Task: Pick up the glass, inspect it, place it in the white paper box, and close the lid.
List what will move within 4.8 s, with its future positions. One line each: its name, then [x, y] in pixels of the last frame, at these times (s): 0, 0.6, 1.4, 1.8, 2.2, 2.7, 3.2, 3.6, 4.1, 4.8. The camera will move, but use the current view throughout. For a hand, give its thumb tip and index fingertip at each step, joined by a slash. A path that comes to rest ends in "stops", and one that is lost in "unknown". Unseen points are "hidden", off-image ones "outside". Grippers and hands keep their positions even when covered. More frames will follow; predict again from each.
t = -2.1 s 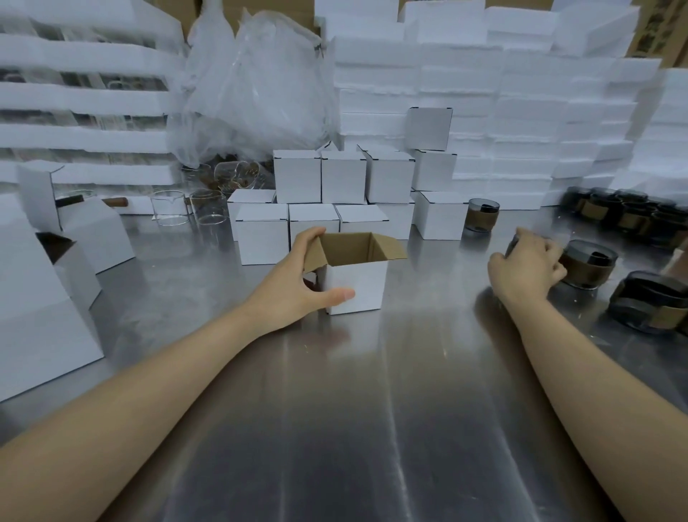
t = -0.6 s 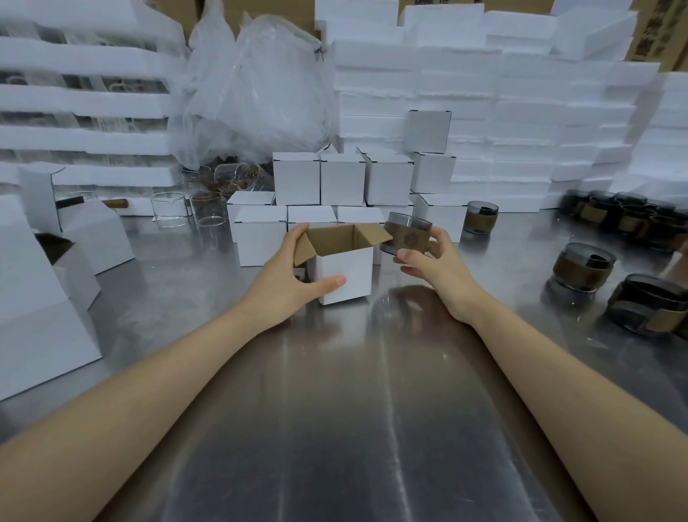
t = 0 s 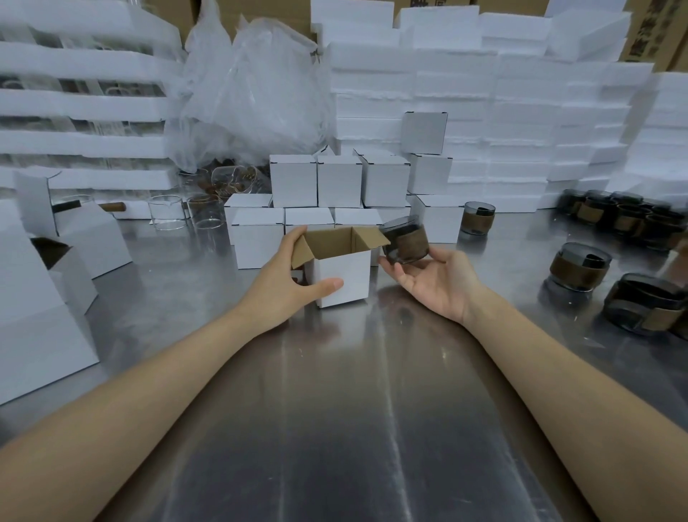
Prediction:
white paper box: [340, 268] [341, 269] [341, 271] [341, 270] [341, 271] [342, 271] [342, 270] [342, 271] [344, 272] [355, 293]
smoky glass with brown sleeve: [404, 240] [416, 238] [433, 244] [422, 242] [432, 248] [427, 247] [419, 236] [417, 243] [420, 240] [350, 252]
left hand: [342, 279]/[310, 222] [341, 281]/[310, 223] [341, 282]/[310, 224] [343, 283]/[311, 224] [342, 282]/[312, 224] [343, 283]/[313, 225] [343, 283]/[313, 225] [343, 283]/[313, 225] [343, 284]/[314, 225] [356, 298]/[340, 232]
right hand: [417, 246]/[389, 247] [421, 246]/[393, 248] [439, 214]/[399, 236] [437, 216]/[403, 233] [436, 222]/[412, 231] [435, 217]/[402, 234] [441, 211]/[410, 218] [430, 218]/[398, 227] [437, 209]/[412, 214] [356, 249]/[357, 223]

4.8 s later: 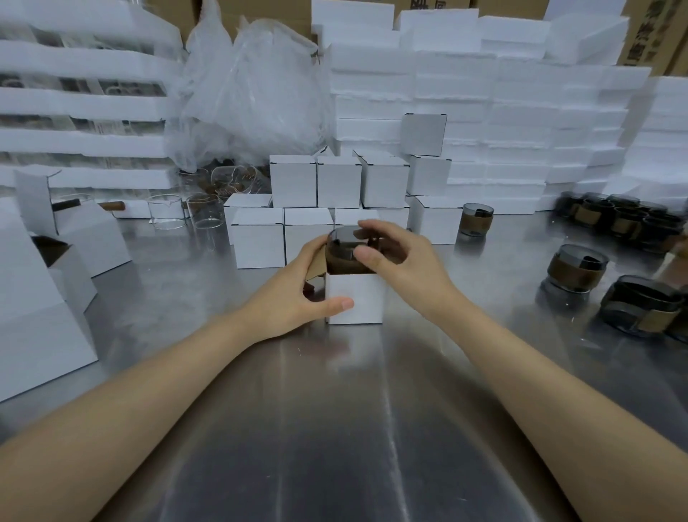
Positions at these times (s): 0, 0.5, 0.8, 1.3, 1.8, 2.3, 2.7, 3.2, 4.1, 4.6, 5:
white paper box: [354, 293] [355, 282] [357, 282] [361, 282] [363, 287] [357, 286] [350, 279] [348, 280] [353, 279] stops
smoky glass with brown sleeve: [349, 252] [355, 261] [358, 265] [355, 264] [355, 265] hidden hidden hidden hidden hidden hidden
left hand: [355, 298]/[339, 232] [349, 293]/[300, 225] [354, 297]/[300, 210] [352, 294]/[316, 213] [353, 289]/[351, 231] [363, 284]/[355, 258] [351, 275]/[321, 242] [341, 256]/[340, 241] [345, 261]/[353, 241] [340, 256]/[350, 252] [341, 244]/[316, 229]
right hand: [355, 249]/[356, 224] [417, 238]/[398, 233] [397, 219]/[363, 235] [371, 245]/[369, 210] [377, 245]/[380, 208] [381, 251]/[361, 234] [360, 247]/[353, 236] [366, 259]/[350, 242] [368, 245]/[354, 227] [364, 257]/[352, 235] [359, 249]/[350, 231]

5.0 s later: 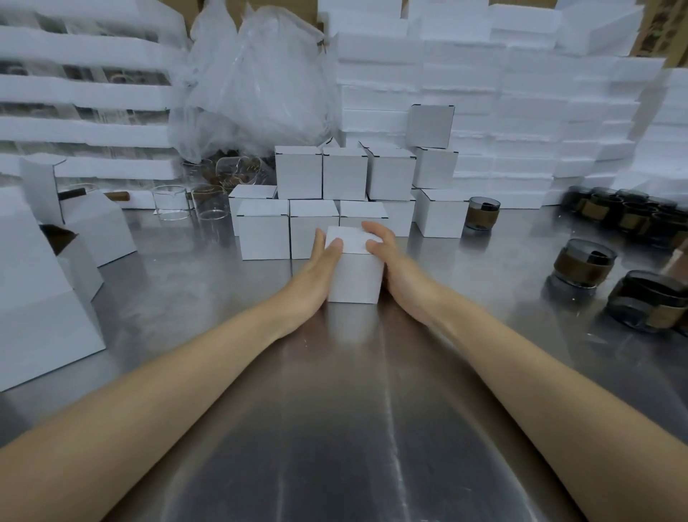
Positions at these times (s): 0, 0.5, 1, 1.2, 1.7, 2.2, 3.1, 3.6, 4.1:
white paper box: [355, 267] [360, 265] [361, 266] [361, 265] [423, 245] [408, 234] [412, 229] stops
white paper box: [95, 227] [95, 227] [95, 227] [95, 227] [95, 227] [95, 227] [95, 227] [101, 214] [102, 216]
left hand: [347, 236]/[322, 221] [355, 283]/[323, 231] [352, 262]/[325, 223] [354, 263]/[325, 225] [358, 259]/[339, 232] [340, 251]/[344, 239] [170, 242]/[130, 213] [150, 244]/[97, 202] [153, 234]/[79, 207]
right hand: [365, 241]/[356, 223] [344, 292]/[380, 220] [352, 287]/[365, 230] [353, 285]/[364, 231] [431, 268]/[444, 214] [424, 261]/[420, 250] [421, 267]/[420, 251] stops

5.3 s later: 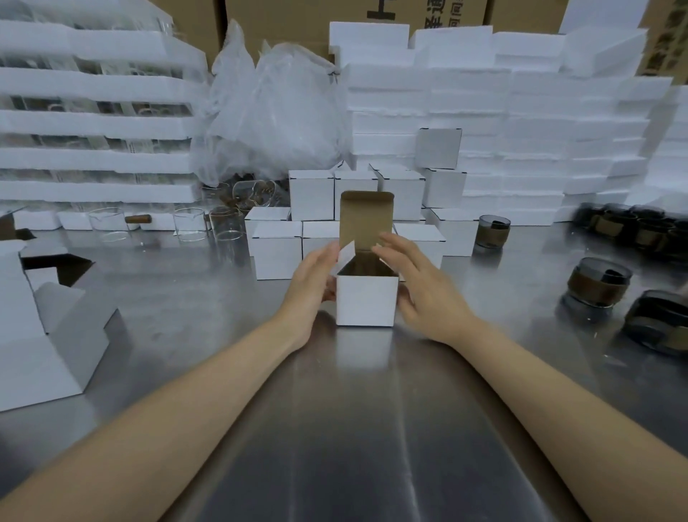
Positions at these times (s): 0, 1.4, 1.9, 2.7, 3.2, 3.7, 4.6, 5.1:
white paper box: [367, 288] [378, 285] [378, 285] [372, 281] [366, 279] stops
smoky glass with brown sleeve: [599, 283] [589, 274] [484, 267] [473, 240] [460, 234] [417, 254] [432, 242] [432, 257]
left hand: [339, 241]/[346, 250] [389, 291]/[354, 246] [389, 291]/[358, 248] [380, 287]/[352, 249] [375, 282]/[341, 244] [364, 275]/[318, 236] [365, 275]/[322, 237] [368, 277]/[325, 237]
right hand: [402, 289]/[374, 245] [532, 280]/[564, 254] [496, 259]/[491, 260] [475, 244]/[466, 230] [488, 212]/[425, 219] [435, 237]/[395, 240] [445, 226]/[401, 241] [442, 241]/[397, 254]

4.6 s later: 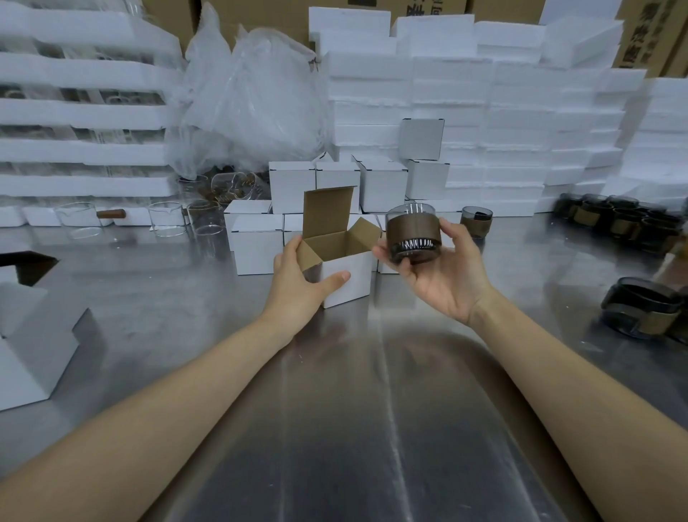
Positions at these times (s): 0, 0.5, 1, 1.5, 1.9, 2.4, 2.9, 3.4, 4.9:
smoky glass with brown sleeve: [414, 234] [413, 248] [414, 249] [414, 242] [414, 233] [404, 239] [374, 245] [346, 249] [336, 226]
left hand: [348, 268]/[303, 230] [351, 270]/[307, 230] [352, 271]/[309, 231] [352, 270]/[310, 231] [352, 270]/[310, 231] [348, 267]/[302, 227] [365, 273]/[338, 216] [330, 241]/[321, 210] [331, 248]/[307, 197]
right hand: [427, 217]/[383, 233] [424, 233]/[380, 246] [427, 223]/[384, 237] [393, 246]/[416, 220] [398, 250]/[431, 199] [385, 263]/[415, 216] [349, 278]/[380, 219] [356, 240]/[350, 241] [349, 256]/[358, 213]

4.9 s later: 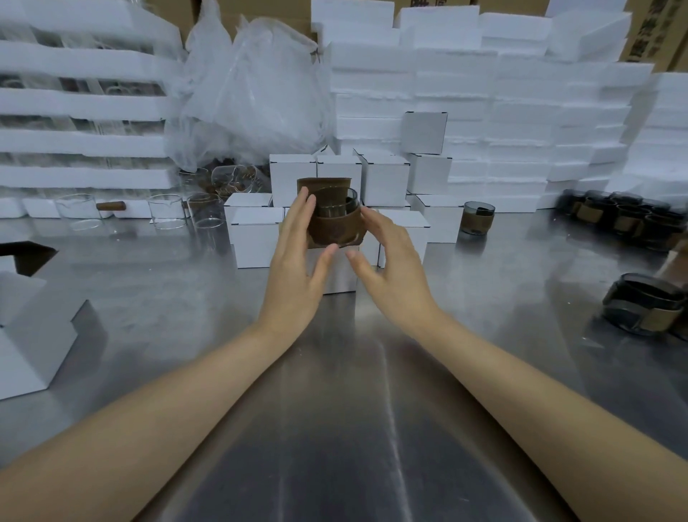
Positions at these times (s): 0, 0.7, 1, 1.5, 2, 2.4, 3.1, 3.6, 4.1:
white paper box: [337, 268] [337, 268] [337, 268] [337, 268] [340, 270] [338, 265] [339, 276] [351, 276] [358, 278]
smoky glass with brown sleeve: [337, 219] [324, 219] [322, 221] [327, 221] [338, 232] [338, 243] hidden hidden hidden
left hand: [331, 241]/[308, 189] [318, 241]/[310, 195] [318, 242]/[312, 193] [324, 243]/[318, 199] [330, 245]/[327, 211] [305, 234]/[292, 209] [318, 238]/[331, 211] [327, 243]/[340, 227] [342, 242]/[350, 233]
right hand: [349, 249]/[359, 206] [337, 282]/[348, 215] [337, 282]/[346, 216] [345, 273]/[349, 218] [361, 258]/[357, 219] [365, 259]/[357, 214] [345, 262]/[341, 246] [370, 251]/[361, 244] [374, 244]/[379, 225]

